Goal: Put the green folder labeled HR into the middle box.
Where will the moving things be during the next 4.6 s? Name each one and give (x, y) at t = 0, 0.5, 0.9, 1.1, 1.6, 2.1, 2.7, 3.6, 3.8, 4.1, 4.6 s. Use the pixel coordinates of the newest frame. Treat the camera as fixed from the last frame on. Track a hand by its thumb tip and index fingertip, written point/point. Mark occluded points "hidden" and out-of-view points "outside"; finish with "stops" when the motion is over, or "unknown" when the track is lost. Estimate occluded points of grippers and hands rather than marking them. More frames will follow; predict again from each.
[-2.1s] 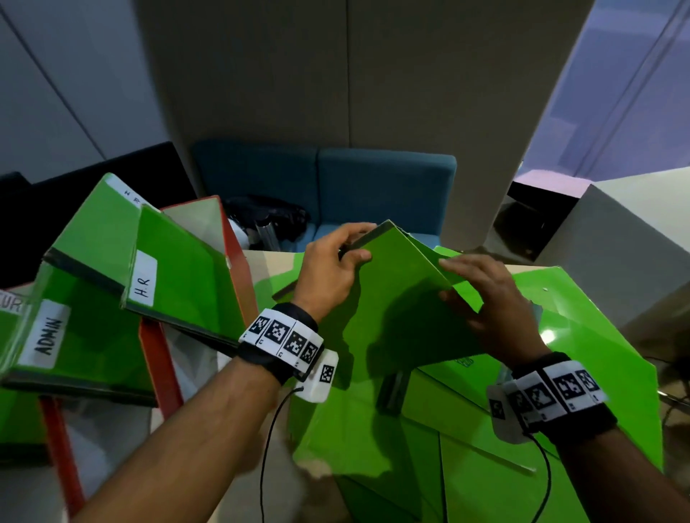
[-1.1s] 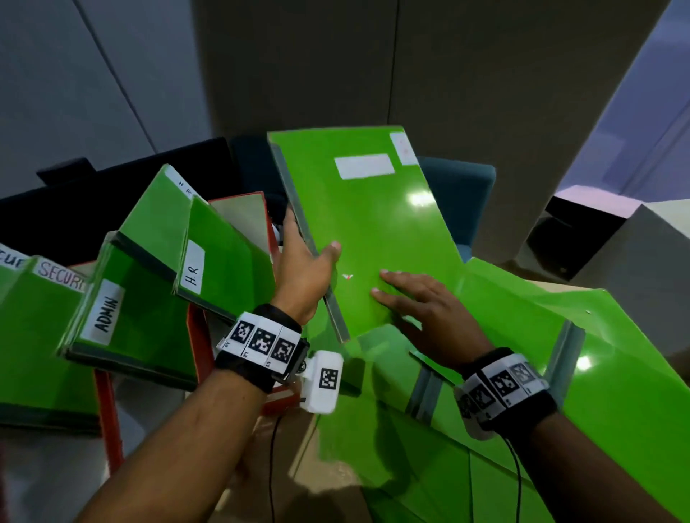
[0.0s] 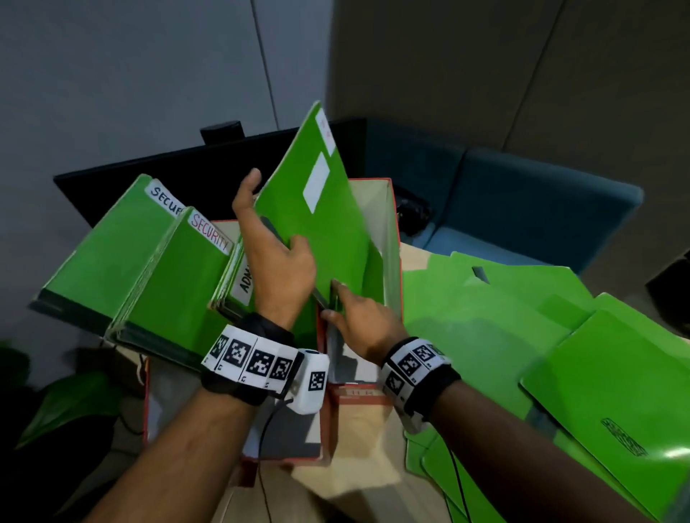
green HR folder with blank sticker: (318, 216) (328, 226) (347, 250) (353, 249) (341, 251) stops
green HR folder with printed logo: (620, 410) (620, 410) (620, 410) (620, 410) (620, 410) (620, 410) (650, 430) (655, 258) (624, 246) (628, 254) (637, 267)
left hand: (299, 244)/(259, 179) (310, 243)/(284, 226) (332, 286)/(313, 253) (344, 275)/(329, 242) (483, 306)/(495, 301) (563, 361)/(573, 356) (574, 374)/(553, 372) (644, 332)/(572, 315) (582, 317)/(560, 332) (549, 281)/(538, 292) (540, 263)/(522, 242)
right hand: (326, 309)/(334, 277) (325, 268)/(333, 249) (338, 290)/(351, 274) (349, 302)/(348, 279) (513, 331)/(506, 318) (678, 446)/(669, 428) outside outside outside outside outside

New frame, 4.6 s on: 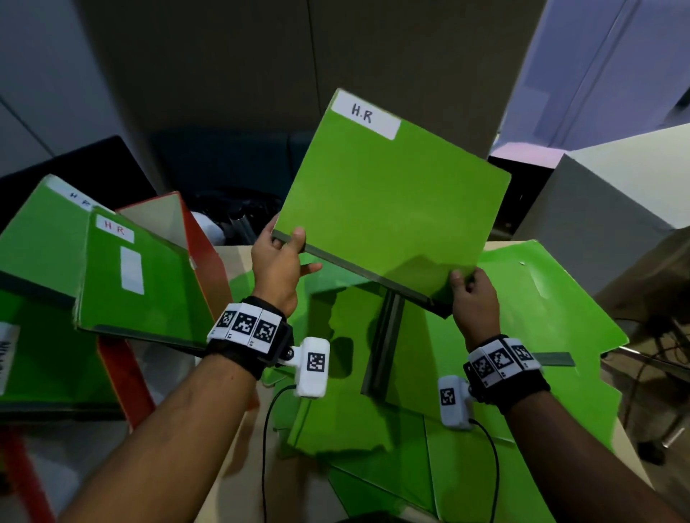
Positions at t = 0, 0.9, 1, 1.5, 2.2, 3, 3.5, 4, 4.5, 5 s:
green HR folder with printed logo: (394, 205) (228, 161) (182, 140) (5, 206) (102, 287) (117, 276) (143, 284) stops
left hand: (298, 232)/(285, 217) (172, 177)/(146, 162) (124, 176)/(92, 154) outside (52, 310)/(23, 279) (154, 298)/(157, 276) (318, 294)/(327, 281) (349, 326)/(356, 310) (343, 346)/(345, 327) (315, 386)/(301, 345)
right hand: (454, 269)/(451, 274) (287, 249)/(317, 233) (240, 241)/(269, 216) (70, 278)/(71, 225) (108, 350)/(128, 307) (181, 320)/(171, 308) (338, 302)/(333, 289) (381, 403)/(372, 356) (381, 399)/(374, 364) (407, 387)/(405, 344)

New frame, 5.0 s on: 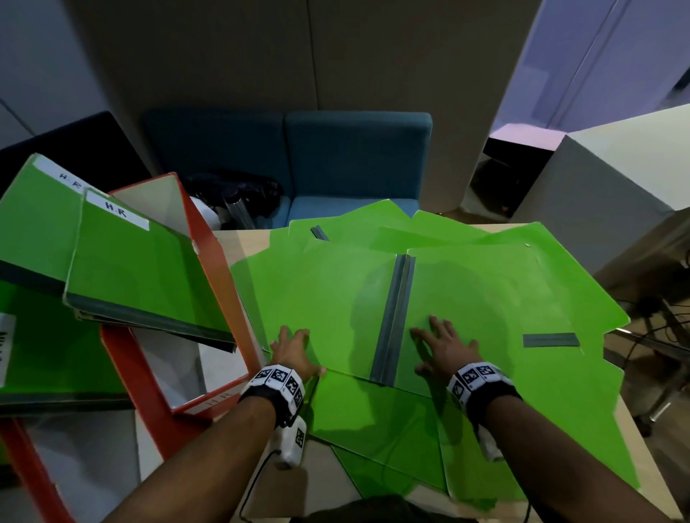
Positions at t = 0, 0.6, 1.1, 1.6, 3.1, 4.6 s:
green folder with bold black HR label: (395, 318) (395, 318) (410, 319) (415, 321) (474, 331) (44, 163)
left hand: (323, 371)/(306, 330) (313, 341)/(285, 331) (302, 348)/(274, 334) (297, 334)/(282, 327) (412, 357)/(400, 335) (86, 253)/(55, 239)
right hand: (415, 370)/(412, 328) (456, 359)/(476, 324) (482, 368)/(488, 334) (481, 368)/(488, 333) (523, 349)/(534, 350) (177, 321)/(146, 261)

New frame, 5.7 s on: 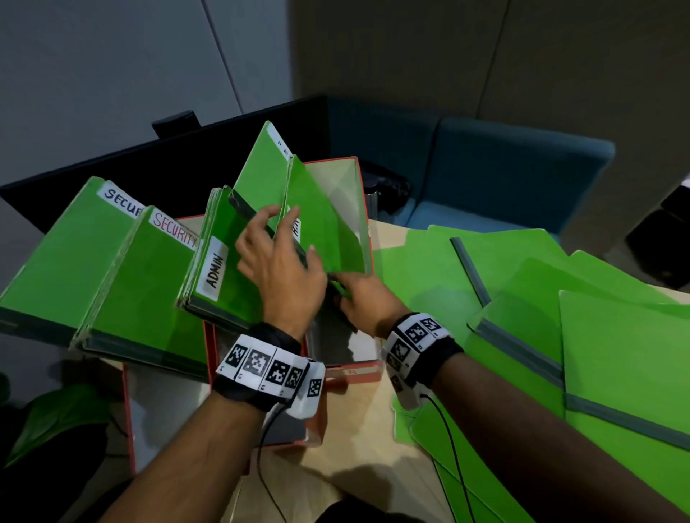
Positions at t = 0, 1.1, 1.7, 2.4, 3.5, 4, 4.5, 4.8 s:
green folder with bold black HR label: (321, 232) (308, 236) stops
green folder with red HR label and blank sticker: (631, 410) (645, 428) (655, 419) (595, 343) (597, 353) (568, 330) (607, 307) (606, 305)
left hand: (314, 249)/(299, 212) (578, 367)/(589, 353) (570, 393)/(545, 373) (522, 311)/(512, 295) (514, 343)/(504, 306) (477, 307)/(473, 293) (513, 264)/(521, 270) (516, 272)/(522, 278)
right hand: (344, 298)/(331, 276) outside outside (676, 372)/(688, 368) (680, 345)/outside (632, 399)/(608, 342) outside outside

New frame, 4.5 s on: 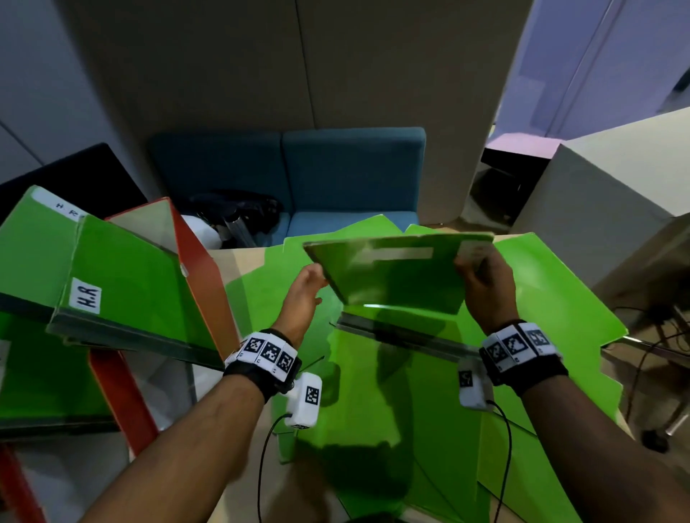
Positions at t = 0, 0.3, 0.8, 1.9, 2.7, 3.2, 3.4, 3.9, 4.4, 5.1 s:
green folder with red HR label and blank sticker: (397, 275) (396, 274) (363, 294) outside (104, 298) (99, 289) (130, 296) stops
green folder with small black HR label: (399, 345) (399, 345) (399, 345) (399, 345) (399, 345) (399, 345) (399, 345) (399, 345) (407, 343) (403, 361)
left hand: (315, 263)/(329, 265) (324, 269)/(327, 273) (295, 253)/(288, 244) outside (89, 334)/(35, 297) (140, 306)/(127, 280) (205, 291)/(208, 271) (348, 304)/(353, 291) (327, 365)/(324, 351) (317, 327)/(332, 342)
right hand: (454, 259)/(458, 250) (458, 250)/(469, 234) (420, 255)/(428, 218) (87, 360)/(70, 309) (148, 367)/(156, 322) (181, 335)/(168, 324) (239, 306)/(229, 295) (380, 306)/(374, 292) (491, 378)/(470, 349) (478, 358)/(472, 347)

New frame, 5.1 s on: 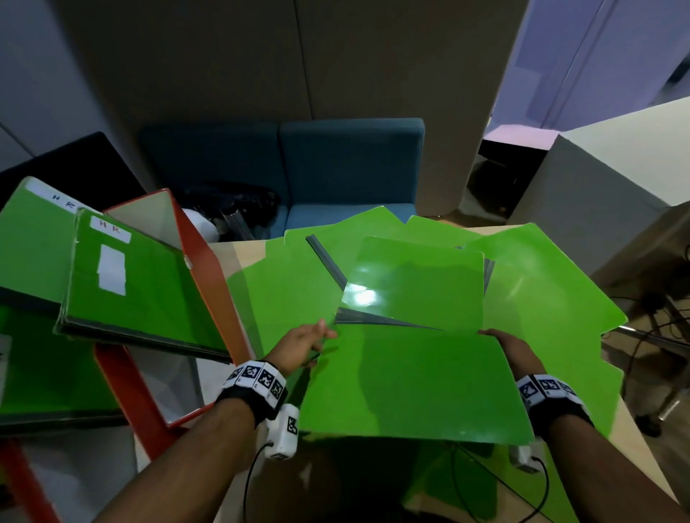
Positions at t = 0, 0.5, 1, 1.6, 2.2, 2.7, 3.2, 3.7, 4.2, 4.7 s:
green folder with small black HR label: (410, 350) (424, 281) (429, 283) (407, 291) (330, 197) (24, 124) (47, 260) (103, 287) (107, 283) (127, 289)
left hand: (324, 318)/(338, 333) (332, 309)/(343, 307) (331, 320)/(334, 309) (339, 309)/(334, 308) (288, 224)/(274, 190) outside outside (73, 337)/(46, 280) (85, 336)/(55, 283) (266, 276)/(277, 254)
right hand: (483, 347)/(476, 336) (486, 337)/(489, 349) (492, 346)/(496, 340) (483, 346)/(487, 326) (388, 284)/(383, 270) (160, 257)/(160, 221) (98, 340)/(118, 291) (150, 351)/(111, 312) (169, 349)/(125, 311) (303, 283)/(290, 278)

